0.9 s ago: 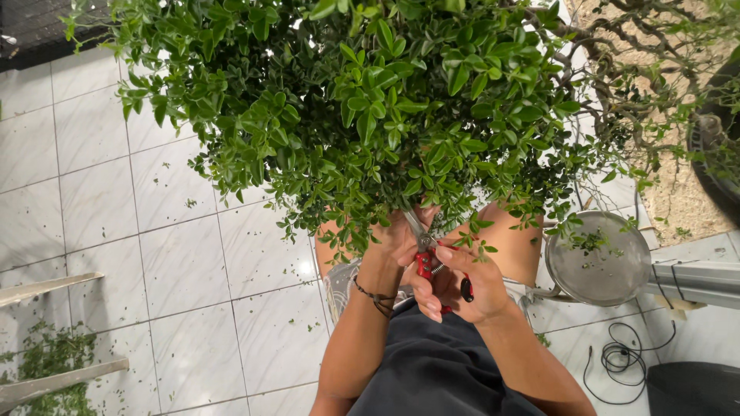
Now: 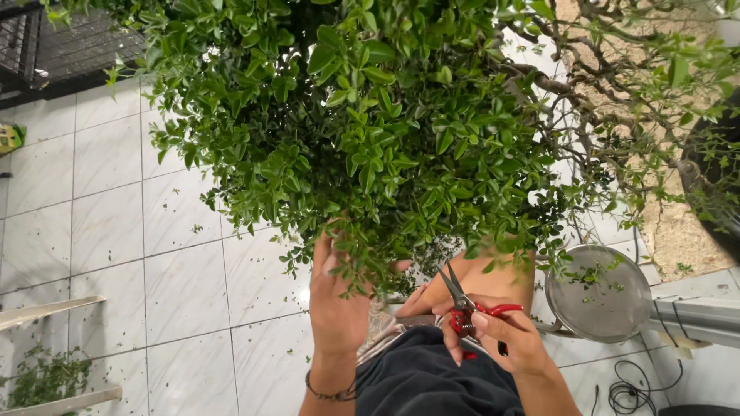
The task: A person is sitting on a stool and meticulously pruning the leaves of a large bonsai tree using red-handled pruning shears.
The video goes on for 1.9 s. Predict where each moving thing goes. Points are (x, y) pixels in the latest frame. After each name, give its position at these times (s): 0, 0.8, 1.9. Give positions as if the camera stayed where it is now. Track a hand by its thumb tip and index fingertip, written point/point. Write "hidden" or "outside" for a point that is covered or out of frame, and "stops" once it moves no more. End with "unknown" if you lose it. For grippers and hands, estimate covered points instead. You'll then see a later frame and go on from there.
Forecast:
red-handled pruning shears: (465, 309) (474, 307) (453, 286)
left hand: (334, 262)/(350, 227) (347, 236)/(372, 231) (416, 250)/(382, 188)
right hand: (476, 321)/(439, 316) (487, 320)/(445, 312) (463, 297)/(430, 296)

